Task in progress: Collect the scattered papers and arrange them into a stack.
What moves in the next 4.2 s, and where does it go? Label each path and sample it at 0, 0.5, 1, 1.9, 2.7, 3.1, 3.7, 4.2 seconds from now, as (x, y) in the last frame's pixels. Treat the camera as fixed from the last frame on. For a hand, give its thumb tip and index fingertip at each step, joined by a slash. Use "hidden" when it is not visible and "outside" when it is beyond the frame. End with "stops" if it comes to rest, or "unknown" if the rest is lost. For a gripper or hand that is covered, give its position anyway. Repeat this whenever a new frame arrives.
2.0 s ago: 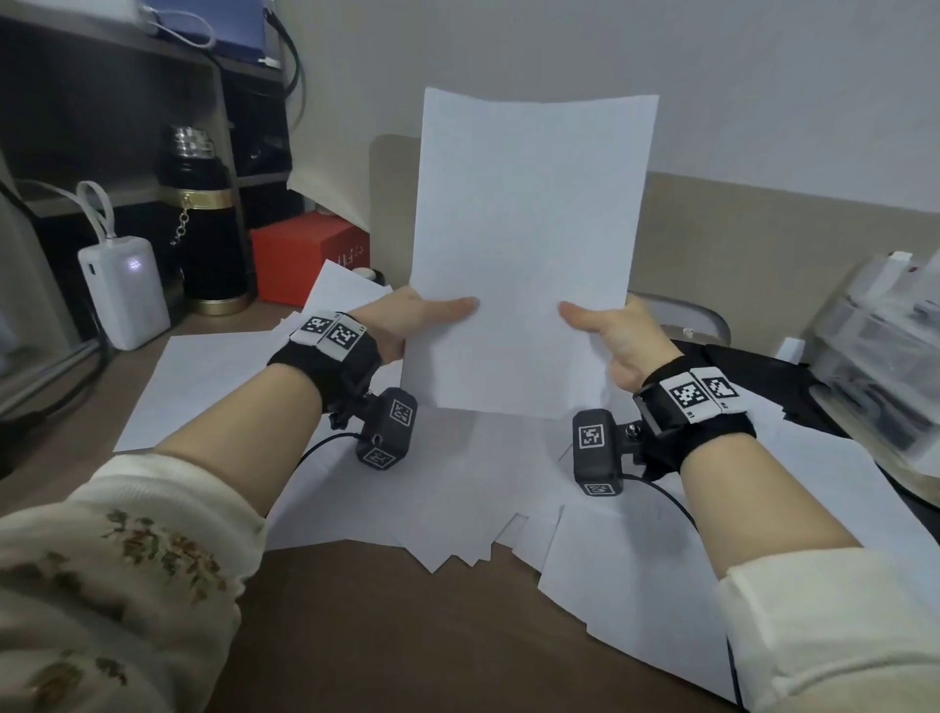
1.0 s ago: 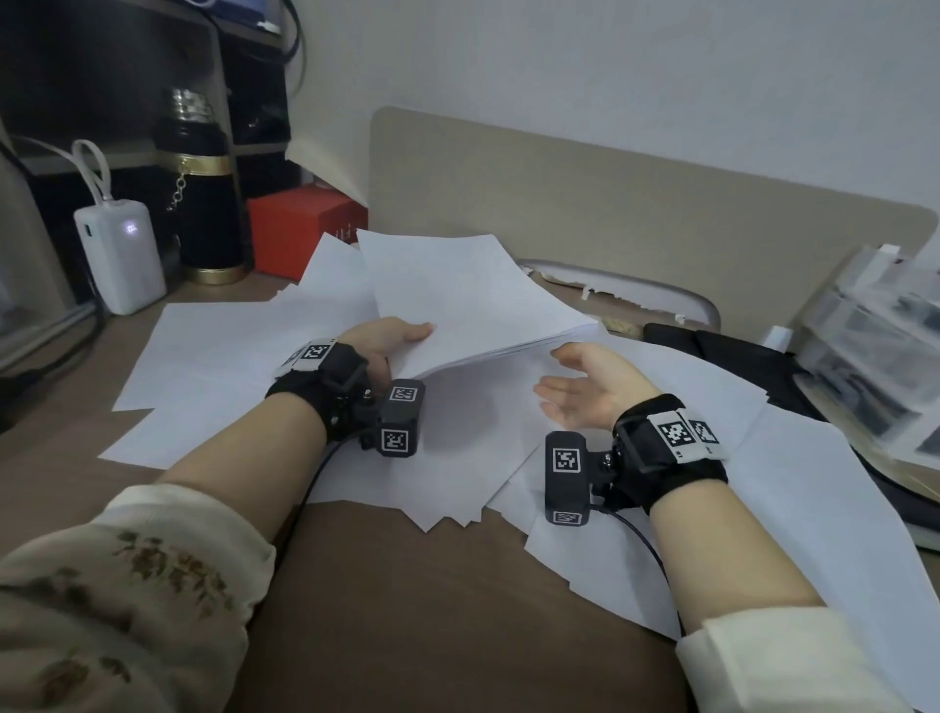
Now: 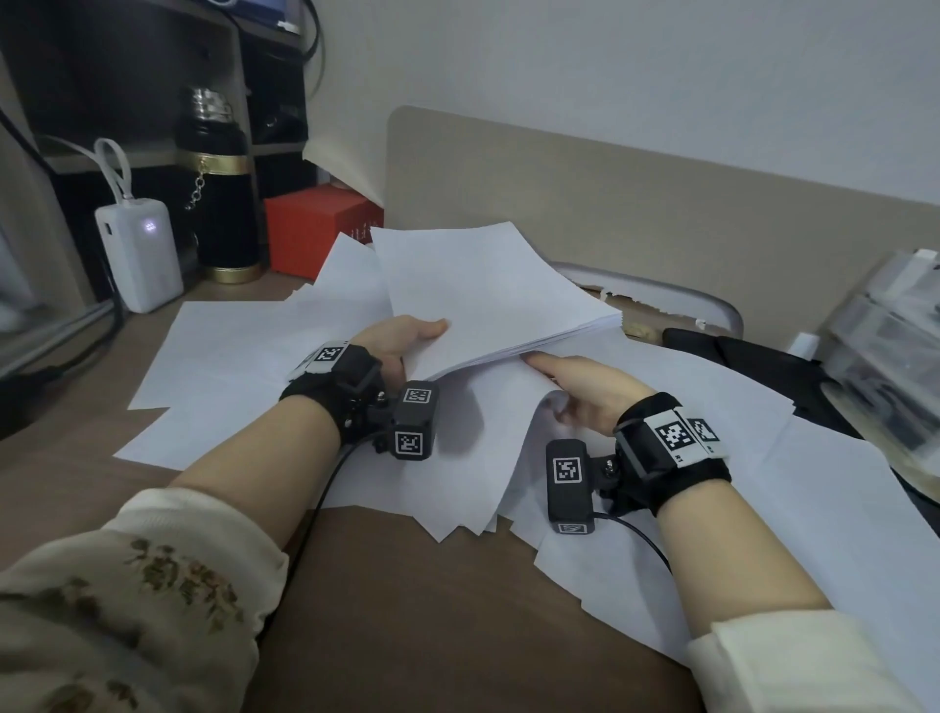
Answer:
stack of white paper: (482, 294) (478, 264) (484, 300) (470, 349) (495, 351) (489, 348) (496, 349) (499, 346)
small bunch of white sheets: (473, 434) (527, 377) (645, 234) (545, 317) (560, 221) (492, 337) (513, 353) (510, 351)
left hand: (450, 326)/(449, 338) (446, 304)/(451, 317) (448, 333)/(449, 338) (439, 331)/(436, 347) (440, 335)/(436, 348) (428, 326)/(434, 334) (429, 338)/(430, 342) (436, 337)/(439, 349)
right hand: (520, 359)/(520, 380) (597, 369)/(608, 377) (710, 318)/(695, 339) (619, 373)/(611, 360) (638, 308)/(636, 294) (589, 384)/(584, 381) (594, 389)/(595, 398) (612, 392)/(612, 396)

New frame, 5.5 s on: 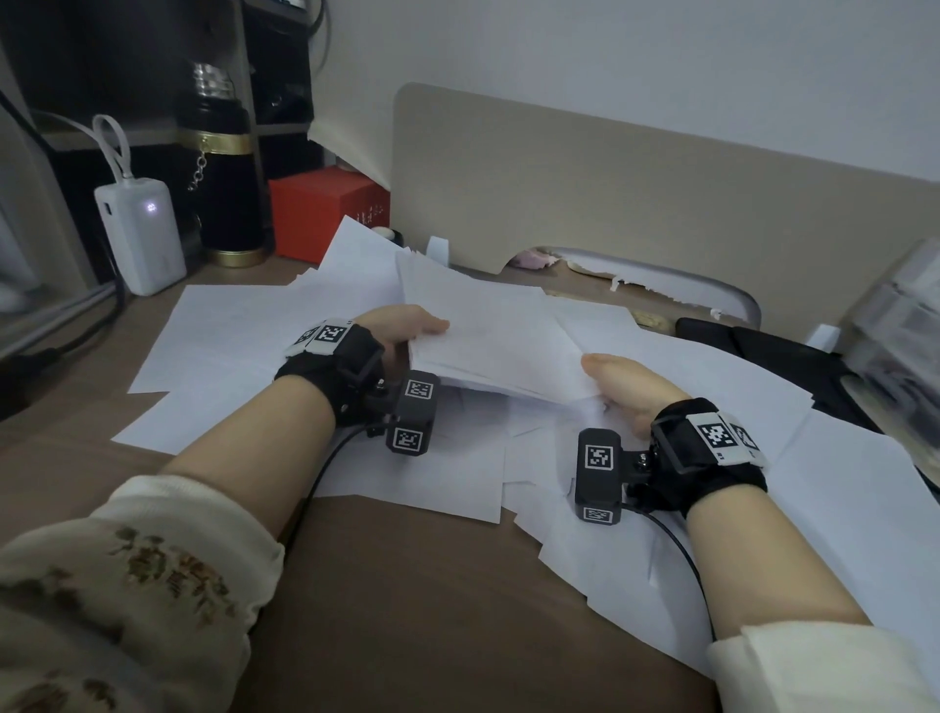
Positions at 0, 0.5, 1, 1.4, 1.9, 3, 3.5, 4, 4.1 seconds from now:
stack of white paper: (492, 335) (472, 268) (488, 278) (509, 318) (488, 246) (478, 244) (470, 285) (493, 331) (490, 332)
white paper sheet: hidden (526, 358) (526, 358) (536, 384) (543, 339) (539, 330) (740, 196) (538, 305) (523, 301)
left hand: (446, 328)/(449, 338) (424, 293)/(431, 296) (442, 297)/(454, 304) (466, 329)/(468, 337) (433, 278)/(437, 282) (423, 272)/(431, 280) (428, 302)/(428, 303) (470, 313)/(476, 313) (473, 307)/(483, 309)
right hand: (586, 357)/(572, 376) (609, 362)/(629, 356) (600, 359)/(600, 356) (583, 355)/(576, 355) (617, 352)/(625, 351) (628, 342)/(625, 334) (755, 297)/(752, 283) (565, 340)/(564, 339) (555, 340)/(554, 345)

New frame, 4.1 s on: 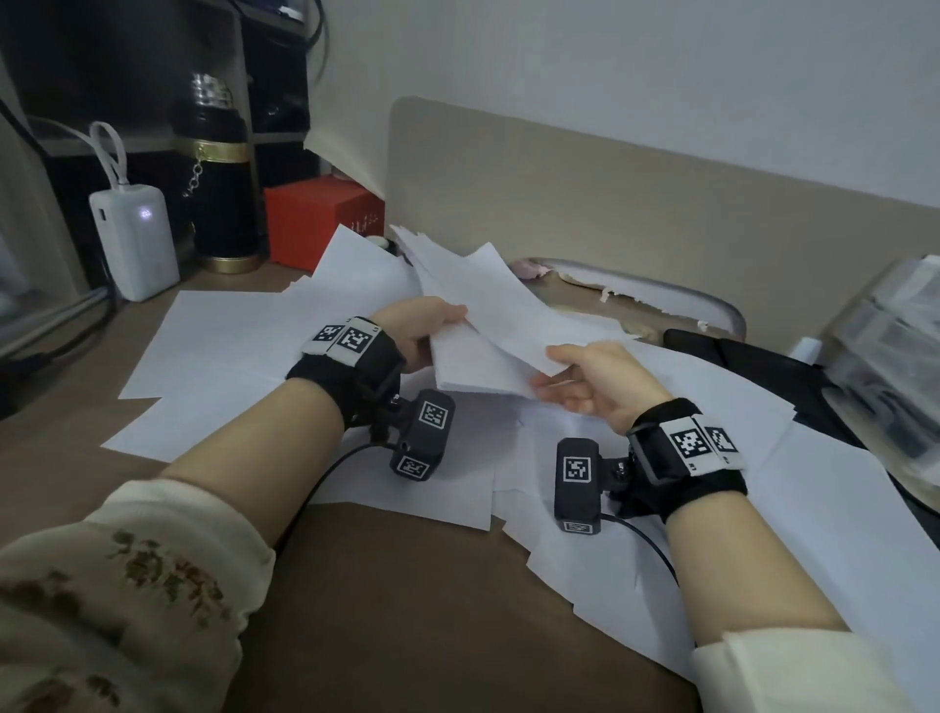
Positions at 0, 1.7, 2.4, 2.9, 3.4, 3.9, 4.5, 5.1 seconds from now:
stack of white paper: (482, 341) (457, 278) (449, 282) (444, 285) (443, 275) (444, 277) (460, 295) (467, 319)
small bunch of white sheets: hidden (534, 372) (511, 391) (506, 358) (520, 348) (572, 351) (601, 322) (682, 252)
left hand: (466, 316)/(475, 319) (428, 262)/(422, 318) unknown
right hand: (546, 350)/(544, 355) (598, 353)/(586, 354) (563, 358)/(571, 365) (587, 378)/(583, 373) (629, 345)/(612, 350) (665, 330)/(654, 335) (660, 355)/(646, 352) (694, 342)/(711, 316)

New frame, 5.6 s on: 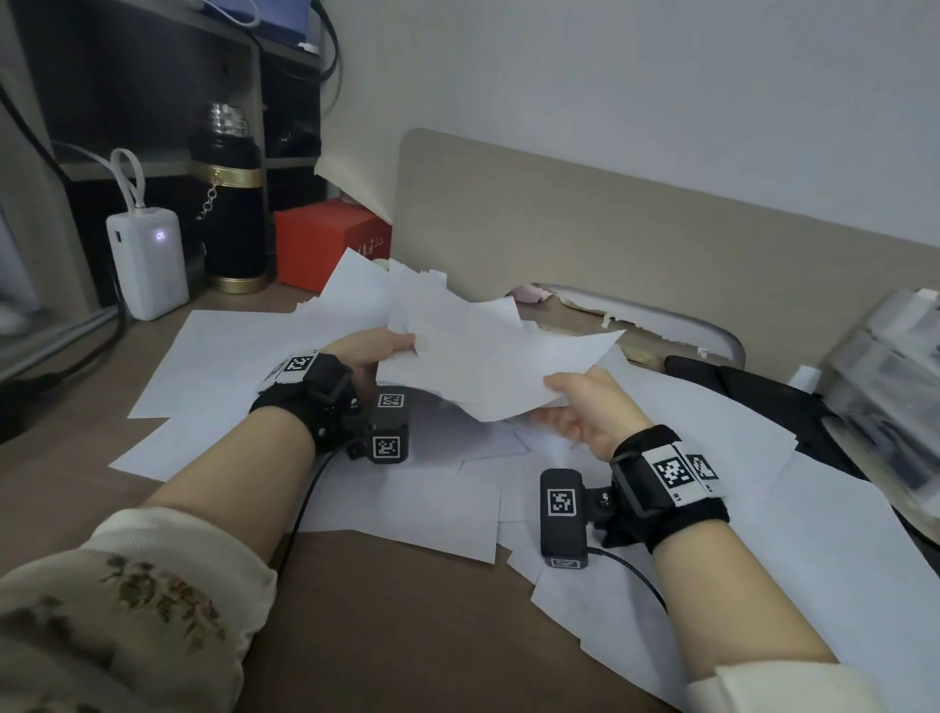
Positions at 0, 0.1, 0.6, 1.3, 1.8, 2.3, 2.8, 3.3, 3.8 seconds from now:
stack of white paper: (477, 350) (477, 351) (479, 355) (454, 326) (451, 319) (453, 328) (453, 331) (455, 335) (461, 330)
white paper sheet: hidden hidden hidden (454, 416) (454, 416) (451, 411) (455, 413) (450, 411) (494, 389)
left hand: (422, 344)/(414, 358) (407, 340)/(407, 353) (414, 326)/(414, 348) (392, 343)/(403, 356) (387, 344)/(404, 337) (389, 342)/(401, 352) (389, 338)/(403, 347) (389, 347)/(399, 355) (394, 354)/(413, 356)
right hand: (548, 382)/(533, 362) (550, 369)/(542, 358) (545, 379)/(538, 393) (514, 372)/(515, 400) (540, 413)/(520, 398) (496, 398)/(498, 405) (497, 387)/(494, 384) (474, 390)/(463, 372) (582, 391)/(543, 364)

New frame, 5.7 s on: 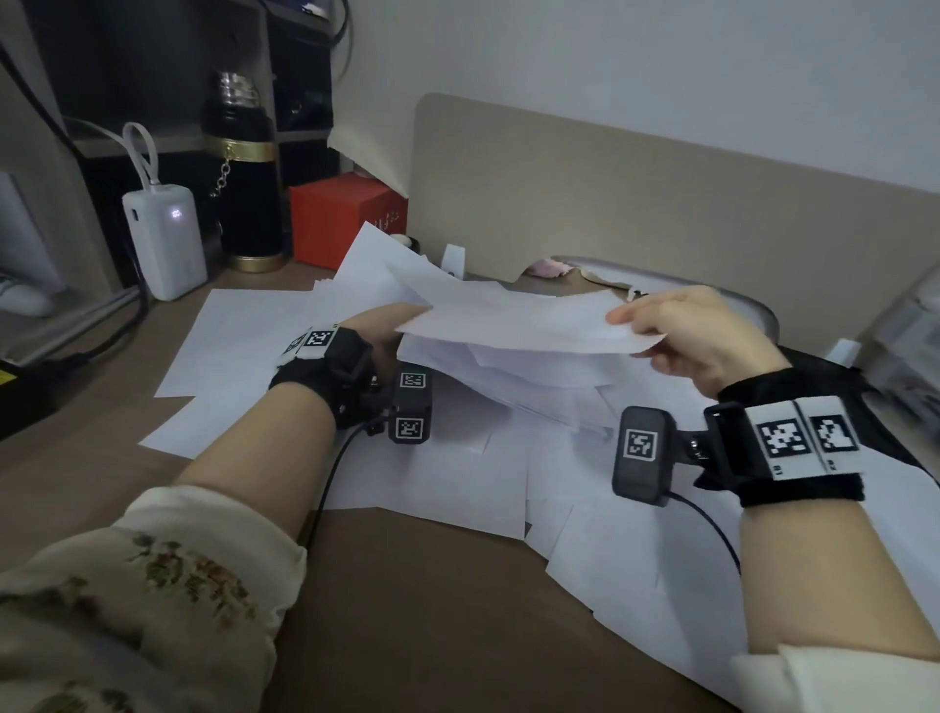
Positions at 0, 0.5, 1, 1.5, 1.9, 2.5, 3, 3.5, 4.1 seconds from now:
stack of white paper: (502, 365) (504, 347) (498, 391) (507, 374) (511, 372) (513, 356) (498, 271) (476, 268) (481, 243)
white paper sheet: (532, 320) (586, 219) (548, 310) (532, 359) (532, 363) (523, 356) hidden hidden hidden
white paper sheet: (455, 420) (455, 420) (455, 420) (455, 420) (455, 420) (455, 420) (455, 420) (455, 420) (474, 348)
left hand: (431, 333)/(440, 342) (451, 339)/(441, 346) (463, 354)/(455, 355) (461, 348)/(457, 354) (448, 326)/(442, 339) (453, 325)/(455, 344) (412, 303)/(412, 302) (402, 308)/(419, 316) (408, 290)/(418, 293)
right hand: (641, 326)/(608, 321) (692, 249)/(672, 221) (644, 390)/(623, 372) (621, 395)/(621, 393) (625, 403)/(640, 400) (601, 381)/(604, 385) (645, 324)/(611, 340) (532, 342)/(518, 350) (509, 371)/(504, 361)

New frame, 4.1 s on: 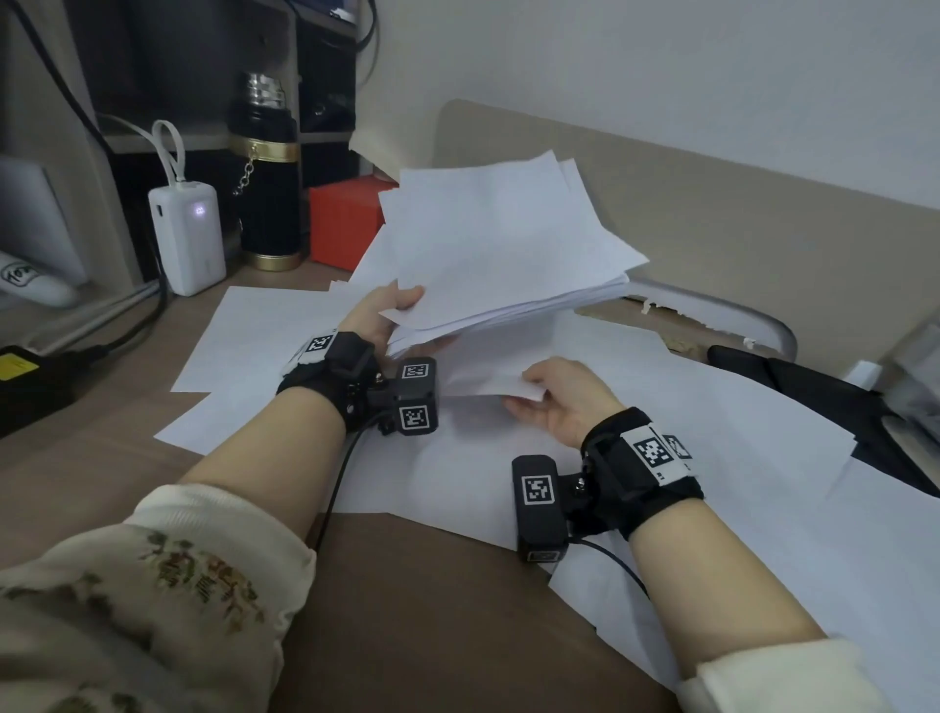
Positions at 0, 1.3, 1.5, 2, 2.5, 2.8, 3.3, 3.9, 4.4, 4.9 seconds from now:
stack of white paper: (499, 250) (508, 302) (504, 313) (507, 327) (509, 328) (499, 282) (499, 272) (496, 270) (497, 251) (503, 262)
white paper sheet: (496, 359) (762, 253) (681, 248) (514, 316) (510, 311) hidden hidden hidden hidden hidden
fanned bunch of white sheets: hidden hidden hidden (488, 469) (488, 469) (488, 469) (488, 469) (487, 438) (522, 403) (541, 399)
left hand: (424, 295)/(434, 297) (432, 313)/(443, 312) (441, 319)/(453, 313) (473, 322)/(481, 339) (453, 344)/(454, 348) (418, 307)/(422, 296) (425, 316)/(430, 318) (427, 315)/(432, 317) (428, 304)/(429, 297) (430, 310)/(429, 298)
right hand: (523, 380)/(518, 370) (726, 337)/(737, 305) (635, 335)/(636, 313) (527, 360)/(517, 364) (598, 335)/(606, 341) (632, 347)/(625, 340) (584, 368)/(584, 369) (522, 397)/(566, 382) (565, 373)/(572, 365) (599, 375)/(597, 370)

